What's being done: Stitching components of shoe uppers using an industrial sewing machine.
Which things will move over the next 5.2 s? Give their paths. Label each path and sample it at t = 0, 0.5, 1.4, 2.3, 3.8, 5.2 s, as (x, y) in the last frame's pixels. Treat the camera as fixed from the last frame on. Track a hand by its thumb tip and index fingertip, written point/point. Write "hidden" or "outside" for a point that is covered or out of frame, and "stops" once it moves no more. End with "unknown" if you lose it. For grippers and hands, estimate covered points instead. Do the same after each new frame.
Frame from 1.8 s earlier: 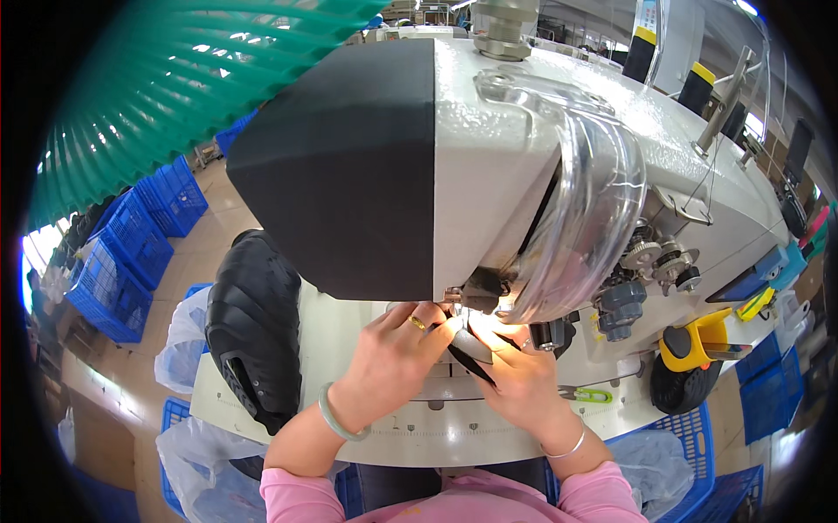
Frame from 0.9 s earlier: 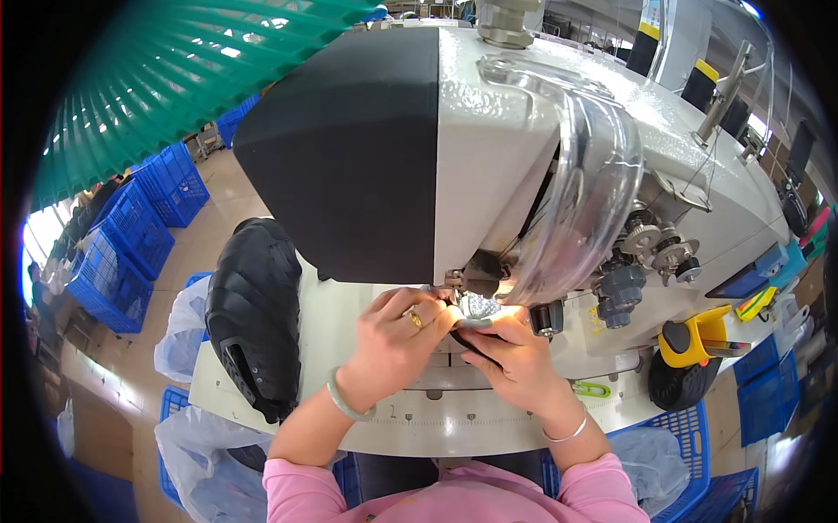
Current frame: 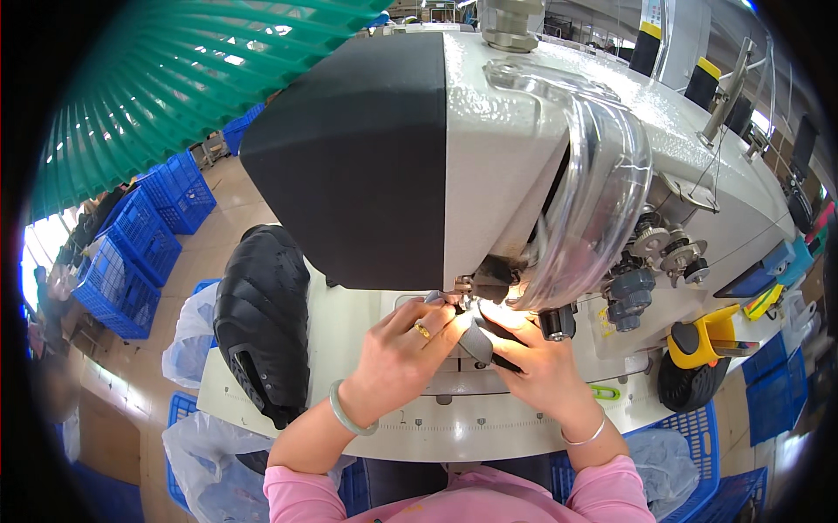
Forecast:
left hand: (441, 343)/(458, 321) (448, 319)/(450, 303) (439, 341)/(462, 322) (440, 344)/(458, 322) (438, 329)/(451, 319) (442, 325)/(448, 311)
right hand: (492, 363)/(483, 342) (473, 349)/(471, 323) (484, 364)/(476, 339) (485, 363)/(478, 339) (482, 344)/(485, 310) (487, 322)/(491, 316)

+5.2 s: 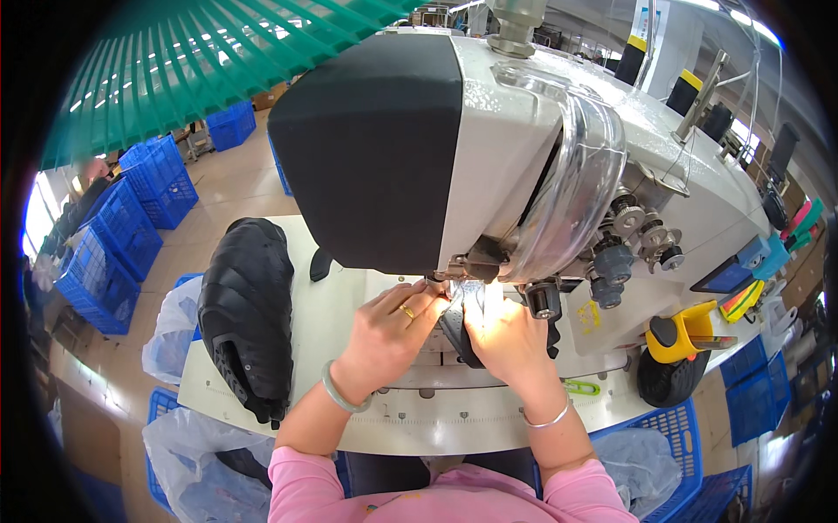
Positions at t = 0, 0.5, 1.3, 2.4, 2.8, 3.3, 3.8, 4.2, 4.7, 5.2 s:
black shoe upper with toe strip: (463, 327) (470, 318) (439, 307) (388, 361) (437, 399) (440, 401) (354, 406) (250, 318) stops
black shoe upper: (670, 377) (670, 377) (670, 377) (670, 377) (670, 377) (670, 377) (670, 377) (670, 377) (670, 377) (630, 396)
left hand: (429, 317)/(435, 303) (435, 324)/(446, 313) (416, 273)/(414, 277) (374, 313)/(354, 311) (435, 348)/(430, 371) (440, 372)/(446, 366) (315, 379)/(310, 356) (200, 307)/(187, 295) (196, 332)/(176, 303) (354, 362)/(358, 339)
right hand: (471, 316)/(475, 311) (462, 310)/(471, 288) (488, 324)/(474, 292) (429, 344)/(421, 310) (456, 364)/(441, 367) (464, 346)/(449, 364) (424, 391)/(401, 350) (454, 421)/(438, 412) (667, 398)/(692, 380) (661, 426)/(665, 415)

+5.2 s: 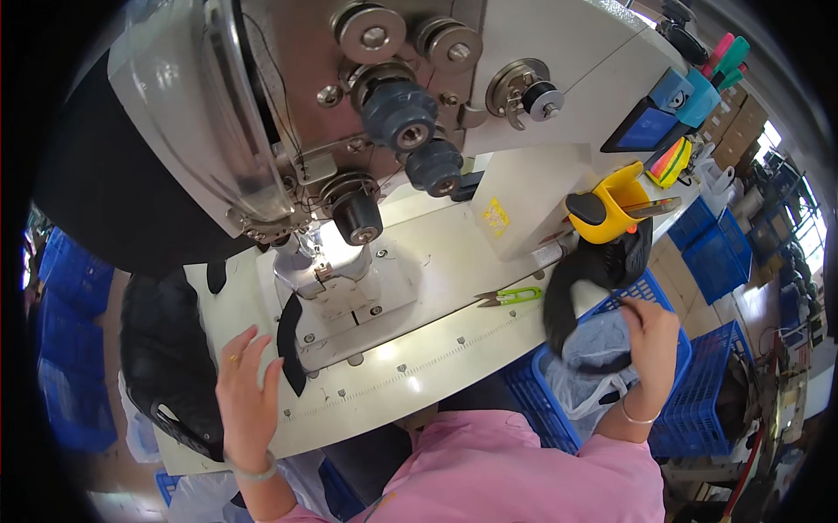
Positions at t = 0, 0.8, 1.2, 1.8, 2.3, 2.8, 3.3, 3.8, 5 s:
black shoe upper: (576, 290) (350, 308) (350, 300) (357, 300) (360, 292) (355, 292) (353, 282) (365, 293) (375, 279)
curved black toe strip: (289, 343) (289, 343) (289, 343) (289, 343) (289, 343) (289, 343) (306, 351) (323, 360) (355, 326)
left hand: (268, 364)/(262, 338) (253, 321)/(242, 283) (325, 324)/(320, 292) (324, 308)/(321, 285) (327, 311)/(324, 293) (314, 310)/(318, 281) (314, 301)/(316, 274) (296, 293)/(304, 270) (292, 327)/(319, 287)
right hand: (624, 312)/(624, 299) (403, 305)/(371, 287) (401, 289)/(363, 285) (417, 288)/(379, 276) (416, 273)/(374, 269) (406, 281)/(351, 279) (403, 268)/(357, 264) (362, 306)/(353, 268) (374, 269)/(384, 250)

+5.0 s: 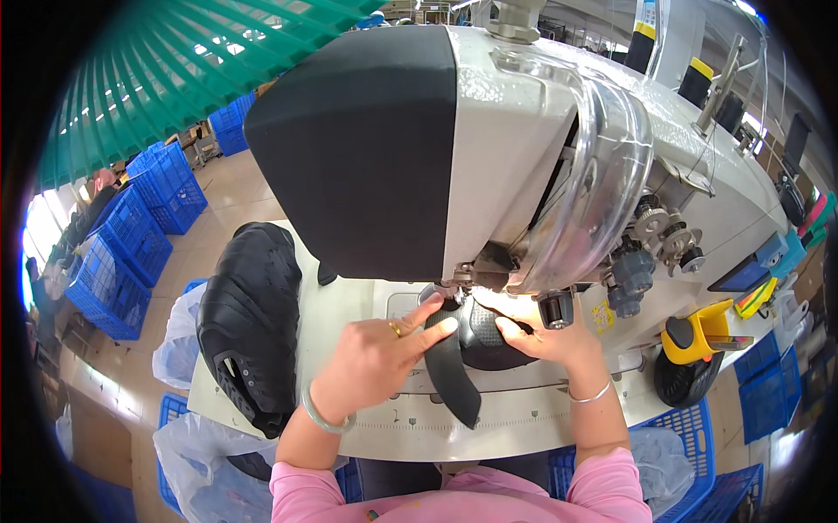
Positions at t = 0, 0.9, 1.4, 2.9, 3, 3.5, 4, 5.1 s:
black shoe upper: (490, 335) (488, 333) (486, 344) (498, 327) (495, 330) (497, 315) stops
curved black toe strip: (446, 366) (464, 337) (483, 322) (484, 344) (480, 325) (481, 344) stops
left hand: (405, 349)/(448, 326) (432, 332)/(453, 313) (444, 327)/(448, 311) (435, 337)/(458, 317) (435, 333)/(451, 314) (435, 339)/(454, 321) stops
right hand: (493, 326)/(506, 313) (499, 349)/(478, 328) (493, 344)/(480, 333) (492, 344)/(479, 329) (494, 341)/(476, 326) (489, 349)/(473, 324) (491, 346)/(474, 324) (486, 354)/(470, 329)

